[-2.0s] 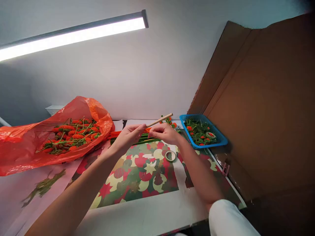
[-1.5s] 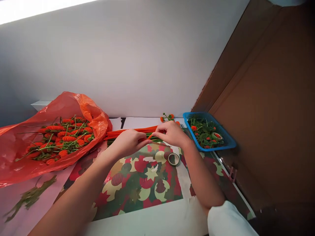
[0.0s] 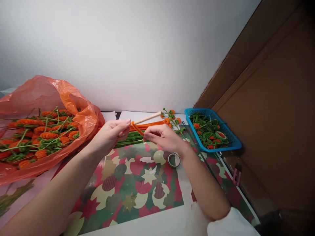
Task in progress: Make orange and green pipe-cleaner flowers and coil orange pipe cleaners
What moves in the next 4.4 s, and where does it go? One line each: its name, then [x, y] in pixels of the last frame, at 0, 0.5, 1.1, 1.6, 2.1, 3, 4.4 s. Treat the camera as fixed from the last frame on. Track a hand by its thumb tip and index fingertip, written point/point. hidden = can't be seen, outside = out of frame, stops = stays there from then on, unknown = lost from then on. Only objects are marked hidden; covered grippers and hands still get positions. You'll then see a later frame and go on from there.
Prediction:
wooden stick: [145, 120] [145, 125] [153, 145] [150, 123] [151, 121] [154, 158] [149, 143]
orange pipe cleaner: [138, 130] [145, 126] [146, 140] [144, 124] [144, 124] [147, 154] [148, 141]
left hand: [131, 120]/[117, 135] [137, 125]/[127, 136] [141, 139]/[126, 146] [137, 125]/[130, 136] [137, 123]/[132, 137] [143, 150]/[125, 152] [145, 140]/[133, 142]
right hand: [143, 135]/[145, 143] [150, 129]/[149, 134] [149, 137]/[151, 140] [148, 127]/[147, 130] [146, 125]/[145, 126] [150, 158]/[153, 159] [150, 144]/[151, 150]

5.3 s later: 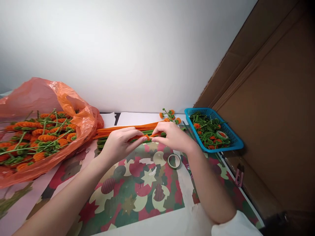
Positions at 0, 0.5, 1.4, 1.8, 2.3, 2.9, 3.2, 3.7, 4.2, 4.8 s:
wooden stick: hidden hidden hidden hidden [143, 122] [147, 138] [145, 122] [146, 137] [149, 133] [146, 132]
orange pipe cleaner: [148, 138] [146, 134] [144, 135] [148, 140] [137, 126] [143, 139] [138, 125] [143, 137] [142, 134] [136, 131]
left hand: [145, 137]/[141, 140] [144, 136]/[143, 134] [145, 135]/[142, 138] [148, 140]/[145, 142] [134, 125]/[134, 125] [141, 140]/[140, 141] [133, 126]/[134, 126] [140, 137]/[138, 140] [137, 133]/[133, 140] [132, 131]/[128, 139]
right hand: [152, 139]/[153, 139] [148, 135]/[150, 136] [146, 136]/[149, 138] [153, 134]/[153, 142] [141, 132]/[141, 141] [148, 136]/[151, 142] [143, 133]/[147, 143] [148, 134]/[155, 139] [148, 133]/[157, 141] [145, 136]/[158, 143]

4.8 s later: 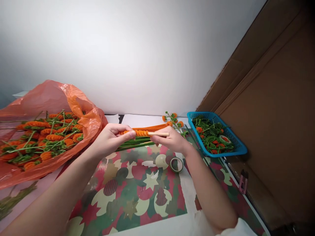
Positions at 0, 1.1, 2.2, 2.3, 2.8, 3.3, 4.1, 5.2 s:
wooden stick: [150, 134] [150, 135] [147, 128] [147, 128] [149, 129] [153, 131] [146, 123] [146, 142]
orange pipe cleaner: [141, 133] [145, 135] [147, 128] [147, 128] [149, 129] [150, 132] [144, 124] [146, 142]
left hand: [137, 133]/[133, 141] [136, 135]/[131, 144] [136, 131]/[131, 138] [136, 131]/[129, 139] [142, 131]/[137, 141] [144, 133]/[139, 144] [138, 127]/[137, 135] [140, 141]/[133, 147]
right hand: [149, 138]/[162, 145] [156, 133]/[167, 140] [159, 129]/[162, 137] [159, 128]/[160, 132] [157, 129]/[156, 127] [156, 136]/[157, 134] [156, 122]/[157, 128] [154, 138]/[156, 136]

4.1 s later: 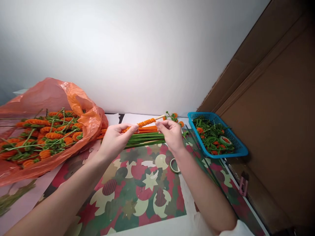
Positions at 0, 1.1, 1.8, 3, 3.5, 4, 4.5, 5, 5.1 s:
wooden stick: [146, 123] [146, 142] [145, 146] [127, 134] [125, 133] [127, 129] [131, 123] [133, 129] [133, 129]
orange pipe cleaner: [145, 123] [146, 142] [145, 146] [127, 134] [126, 134] [130, 132] [131, 123] [133, 129] [133, 129]
left hand: [139, 127]/[138, 134] [140, 141]/[133, 147] [142, 145]/[134, 150] [115, 109]/[121, 115] [118, 112]/[125, 118] [125, 119]/[132, 124] [122, 116]/[136, 118] [133, 134]/[140, 134] [131, 134]/[139, 135]
right hand: [156, 122]/[157, 127] [154, 138]/[156, 136] [153, 154]/[153, 153] [133, 149]/[137, 157] [131, 150]/[134, 157] [138, 143]/[139, 148] [136, 144]/[137, 152] [137, 151]/[149, 158] [137, 151]/[149, 160]

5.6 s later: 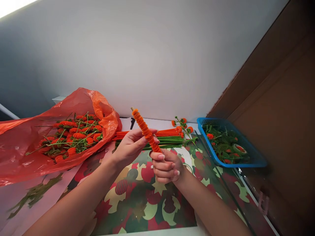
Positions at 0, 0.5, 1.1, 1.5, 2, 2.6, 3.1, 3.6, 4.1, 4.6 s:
left hand: [148, 138]/[153, 132] [150, 137]/[155, 133] [151, 133]/[155, 134] [151, 132]/[156, 131] [150, 133]/[153, 136] [149, 131]/[153, 132] [147, 129]/[152, 132] [147, 127]/[149, 133] [146, 127]/[150, 124] [145, 127]/[148, 128]
right hand: [150, 149]/[159, 159] [150, 148]/[163, 158] [150, 148]/[156, 156] [152, 146]/[156, 154] [150, 150]/[159, 155] [153, 146]/[159, 153] [151, 144]/[155, 151] [151, 142]/[152, 149] [152, 144]/[157, 151] [152, 145]/[155, 151]

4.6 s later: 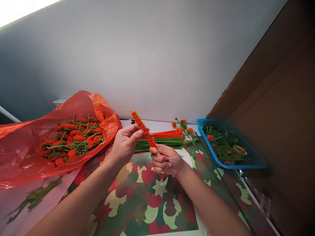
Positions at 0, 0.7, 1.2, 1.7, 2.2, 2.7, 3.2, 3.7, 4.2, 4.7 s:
wooden stick: [144, 130] [147, 128] [146, 133] [156, 136] [159, 140] [156, 146] [154, 130] [153, 130] [156, 135] [164, 143]
orange pipe cleaner: [144, 130] [147, 128] [146, 133] [156, 136] [159, 140] [156, 146] [155, 132] [153, 130] [157, 137] [163, 146]
left hand: [145, 129]/[149, 130] [149, 132]/[151, 132] [150, 135]/[149, 136] [153, 138]/[153, 131] [150, 141]/[148, 144] [151, 146]/[145, 150] [157, 134]/[151, 129] [159, 139]/[157, 140] [159, 137]/[159, 137] [166, 146]/[168, 145]
right hand: [152, 147]/[156, 153] [157, 141]/[158, 151] [150, 146]/[146, 154] [171, 135]/[171, 134] [169, 143]/[166, 142] [166, 147]/[163, 152] [166, 137]/[162, 141] [161, 139]/[158, 143] [163, 134]/[160, 135] [163, 132]/[163, 136]

